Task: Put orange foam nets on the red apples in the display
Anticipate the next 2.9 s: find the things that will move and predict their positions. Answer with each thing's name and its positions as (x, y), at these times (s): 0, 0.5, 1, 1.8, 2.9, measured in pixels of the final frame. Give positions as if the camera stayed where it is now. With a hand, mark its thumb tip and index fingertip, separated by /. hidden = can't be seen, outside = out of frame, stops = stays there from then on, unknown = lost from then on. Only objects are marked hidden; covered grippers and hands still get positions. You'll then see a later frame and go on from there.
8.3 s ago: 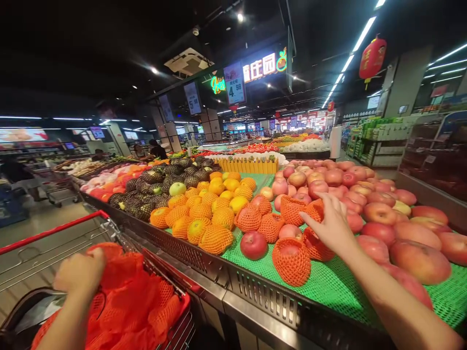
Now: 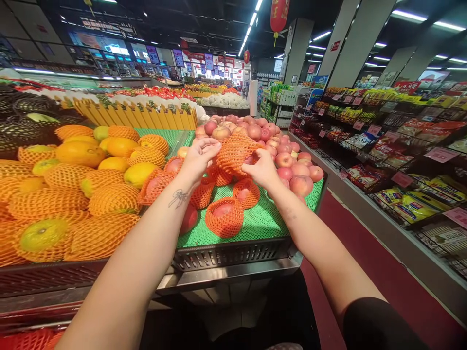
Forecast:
red apple: (236, 156) (222, 156) (226, 151) (230, 160) (226, 189)
orange foam net: (236, 156) (222, 160) (225, 153) (229, 161) (226, 189)
left hand: (224, 146)/(218, 144) (207, 132)/(217, 141) (208, 129)/(219, 142) unknown
right hand: (238, 166)/(244, 163) (247, 142)/(245, 145) (235, 150)/(240, 155) (228, 155)/(235, 144) (254, 212)/(236, 182)

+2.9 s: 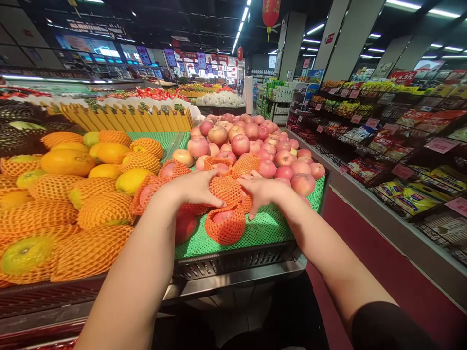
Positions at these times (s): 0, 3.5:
red apple: (225, 192) (216, 207)
orange foam net: (225, 192) (216, 207)
right hand: (256, 215)/(235, 185) (219, 173)/(225, 156)

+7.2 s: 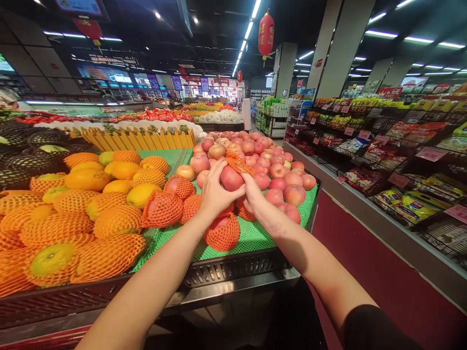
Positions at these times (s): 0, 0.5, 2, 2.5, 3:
dark red apple: (232, 177) (212, 172) (223, 176) (230, 173) (231, 175)
orange foam net: hidden (237, 180) (225, 174) (231, 173) (231, 175)
left hand: (246, 185)/(231, 162) (201, 159)/(205, 159) (234, 181)/(226, 161) (219, 166)/(221, 165) (244, 190)/(227, 156)

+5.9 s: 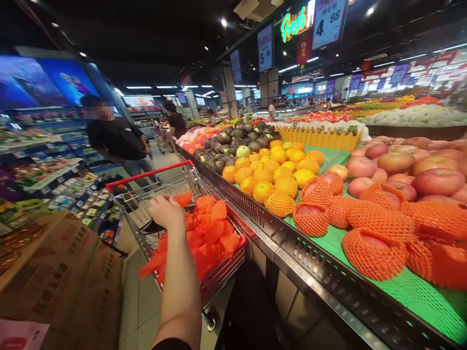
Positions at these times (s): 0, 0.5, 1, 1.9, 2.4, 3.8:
red apple: outside outside outside outside outside (434, 332)
orange foam net: (182, 199) (368, 296) hidden outside outside (465, 300)
left hand: (172, 198)/(168, 199) (328, 324)/(338, 335) unknown

